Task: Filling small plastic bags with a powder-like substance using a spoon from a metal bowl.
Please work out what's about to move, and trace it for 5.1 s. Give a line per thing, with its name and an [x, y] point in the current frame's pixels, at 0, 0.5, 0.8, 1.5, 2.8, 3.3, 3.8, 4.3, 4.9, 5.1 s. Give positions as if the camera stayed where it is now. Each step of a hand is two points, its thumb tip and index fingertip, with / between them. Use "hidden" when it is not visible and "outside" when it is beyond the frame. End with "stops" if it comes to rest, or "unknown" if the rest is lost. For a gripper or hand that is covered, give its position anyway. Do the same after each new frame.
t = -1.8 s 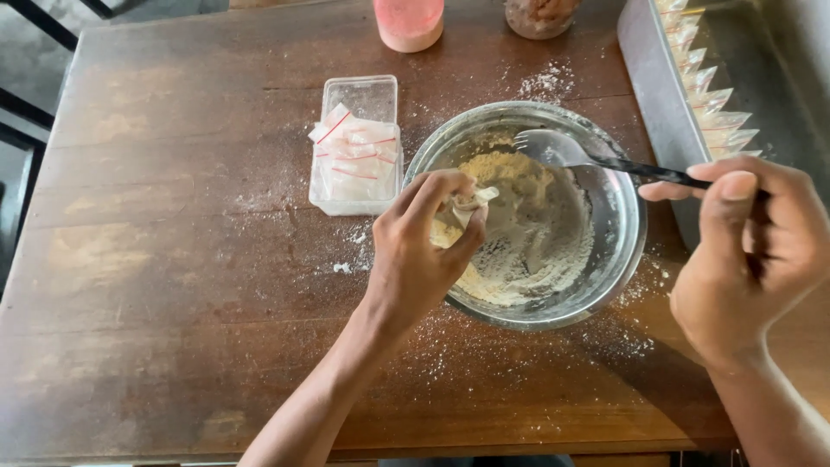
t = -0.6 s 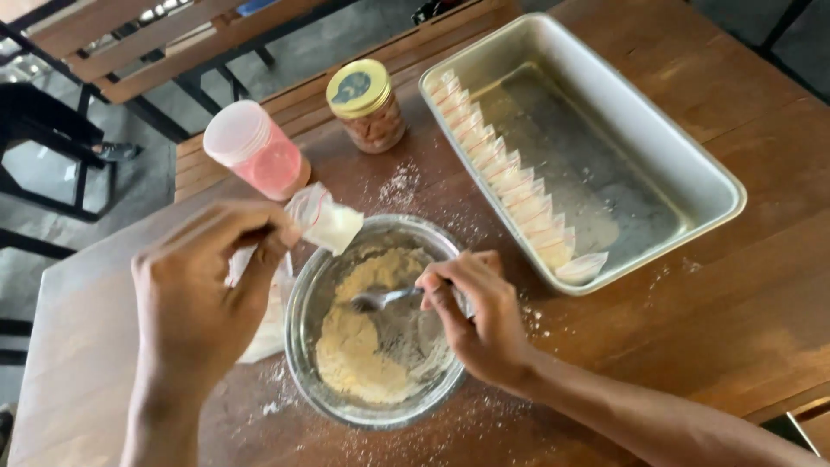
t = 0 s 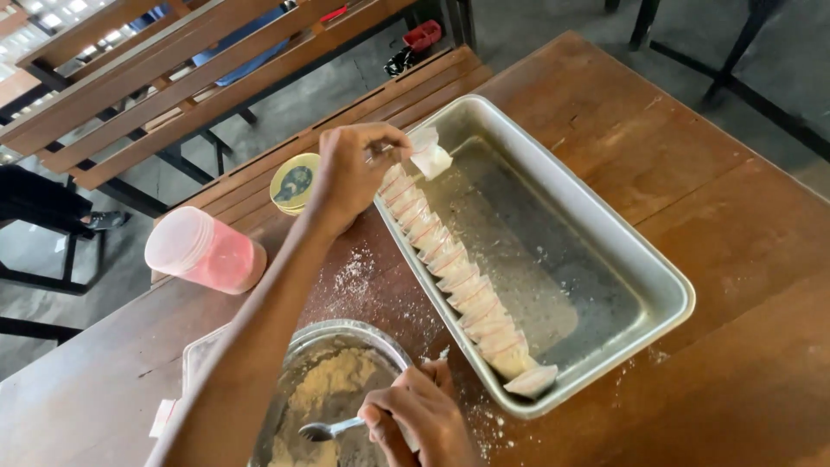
black plastic spork: [353, 423] [351, 417] [351, 416] [331, 437] [318, 424] [321, 426] [296, 466] [299, 461] [330, 455] outside
small zip bag of powder: [427, 154] [418, 167] [412, 167] [411, 157] [411, 157] [411, 157] [411, 157] [411, 157] [411, 157] hidden
left hand: [409, 150]/[411, 148] [404, 163]/[403, 158] [388, 164]/[389, 162] outside outside outside outside/[215, 463] outside outside outside
right hand: [370, 412]/[370, 423] [379, 393]/[373, 418] [376, 411]/[373, 424] [352, 419]/[351, 416] [349, 412]/[351, 416] [346, 412]/[351, 411] outside/[344, 454] outside/[333, 437] [326, 439]/[344, 442] [315, 466]/outside

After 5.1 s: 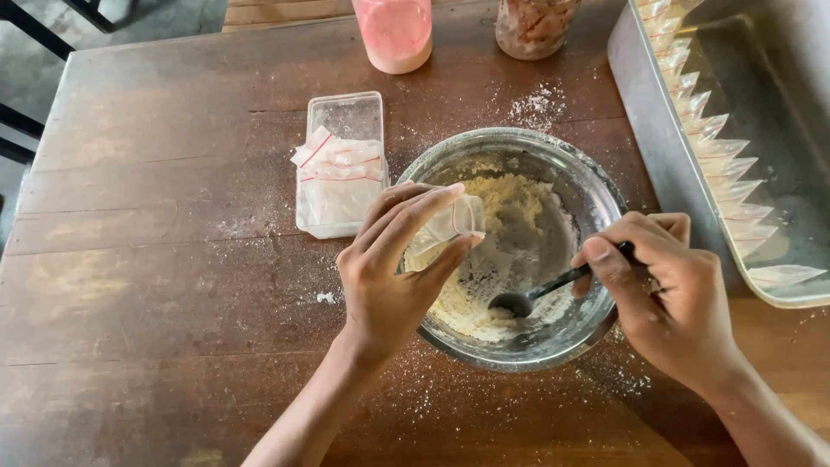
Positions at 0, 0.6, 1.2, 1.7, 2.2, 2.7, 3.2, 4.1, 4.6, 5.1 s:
black plastic spork: [564, 279] [616, 228] [569, 264] [610, 238] [601, 238] [545, 276] [586, 236] [566, 264] [577, 234] [554, 280]
small clear zip bag with red stripe: [446, 227] [446, 235] [443, 232] [442, 237] [445, 237] [440, 238] [449, 245] [443, 238] stops
left hand: [478, 239]/[453, 197] [480, 243]/[452, 205] [478, 243]/[445, 200] [472, 244]/[448, 207] [475, 242]/[450, 208] [470, 238]/[446, 206] [483, 251]/[460, 220] [474, 244]/[453, 214] stops
right hand: [587, 251]/[575, 273] [726, 236]/[703, 225] [599, 241]/[584, 250] [699, 220]/[674, 228] [717, 246]/[684, 237] [583, 248]/[562, 260] [684, 239]/[657, 235] [615, 240]/[595, 244] [670, 249]/[646, 241] [582, 251]/[569, 268]

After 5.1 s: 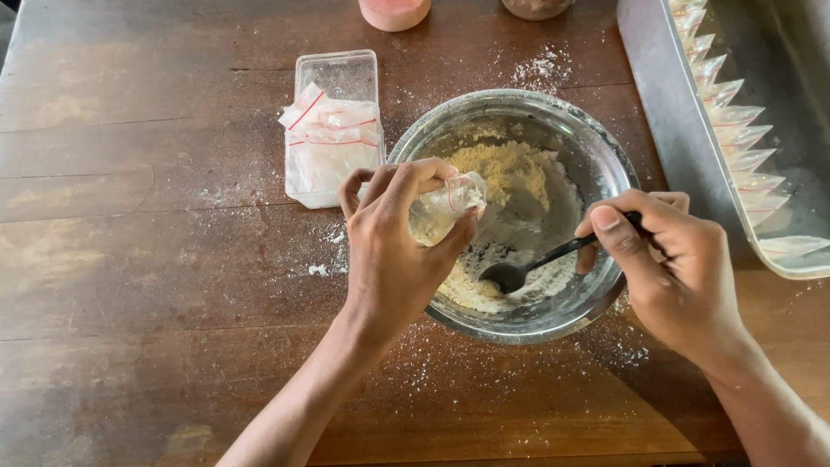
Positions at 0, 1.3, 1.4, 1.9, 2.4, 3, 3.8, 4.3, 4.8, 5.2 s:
black plastic spork: [562, 250] [548, 254] [571, 241] [589, 203] [530, 259] [600, 198] [550, 255] [598, 192] [580, 225] [582, 232]
right hand: [594, 219]/[577, 238] [596, 227]/[573, 238] [629, 212]/[602, 221] [698, 221]/[666, 205] [566, 245]/[549, 256] [716, 204]/[692, 199] [586, 224]/[566, 239] [715, 204]/[678, 204] [623, 200]/[602, 212] [648, 200]/[623, 216]

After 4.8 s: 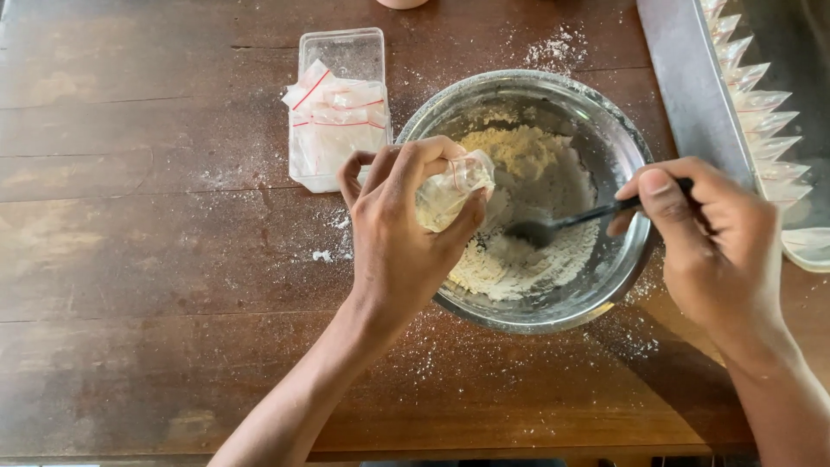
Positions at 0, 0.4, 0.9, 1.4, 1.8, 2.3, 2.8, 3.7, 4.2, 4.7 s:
black plastic spork: [597, 213] [598, 220] [602, 191] [551, 234] [606, 209] [612, 179] [537, 241] [622, 184] [537, 243] [644, 189]
left hand: [491, 192]/[459, 160] [489, 197]/[458, 159] [495, 200]/[466, 162] [481, 191]/[460, 154] [479, 187]/[455, 152] [487, 197]/[457, 148] [476, 186]/[445, 142] [487, 199]/[456, 151] [473, 191]/[444, 143] [485, 196]/[451, 147]
right hand: [645, 187]/[621, 200] [670, 187]/[643, 203] [736, 219]/[692, 205] [591, 217]/[571, 222] [691, 188]/[663, 194] [734, 208]/[689, 194] [575, 235]/[557, 238] [753, 212]/[730, 192] [571, 240]/[548, 236] [760, 178]/[724, 182]

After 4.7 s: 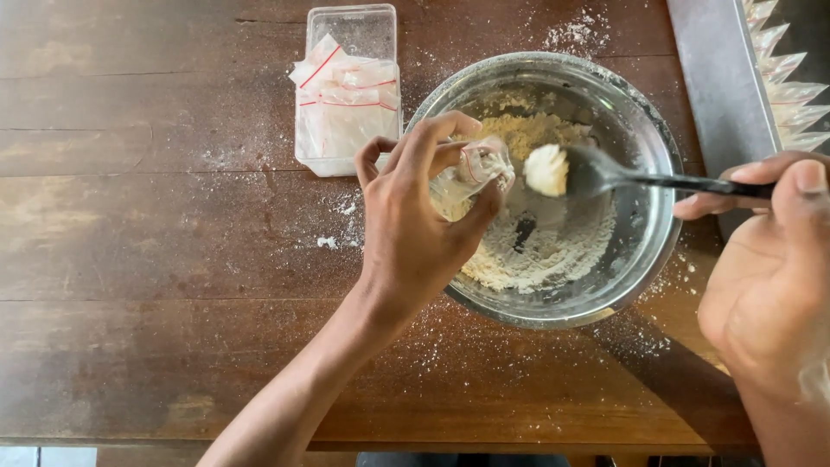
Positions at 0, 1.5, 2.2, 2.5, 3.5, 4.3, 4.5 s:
black plastic spork: [672, 182] [606, 192] [610, 221] [684, 174] [585, 224] [653, 174] [602, 199]
small clear zip bag with red stripe: [469, 178] [464, 160] [464, 165] [476, 182] [466, 169] [478, 183] [472, 174]
left hand: [505, 183]/[470, 129] [495, 176]/[472, 115] [497, 176]/[463, 114] [513, 196]/[479, 124] [504, 185]/[464, 116] [514, 201]/[479, 126] [513, 191]/[474, 119]
right hand: [803, 172]/[759, 176] [661, 179]/[637, 180] [678, 192]/[646, 209] [822, 178]/[773, 174] [639, 200]/[609, 213] [801, 211]/[768, 195] [666, 194]/[639, 196]

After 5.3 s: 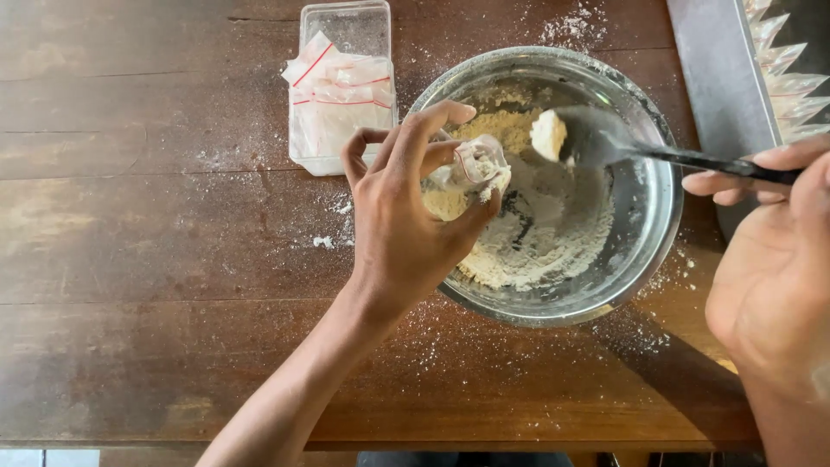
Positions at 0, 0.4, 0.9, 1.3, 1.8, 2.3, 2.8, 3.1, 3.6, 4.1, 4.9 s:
black plastic spork: [682, 157] [667, 158] [581, 230] [671, 160] [646, 176] [588, 235] [638, 185] [630, 189] [606, 216] [629, 184] [622, 204]
right hand: [823, 162]/[775, 162] [810, 191]/[786, 189] [630, 206]/[602, 222] [824, 175]/[787, 168] [729, 161]/[691, 169] [644, 206]/[620, 222] [787, 208]/[720, 199] [714, 172]/[673, 188] [685, 190]/[652, 205] [776, 212]/[715, 198] [714, 183]/[677, 191]

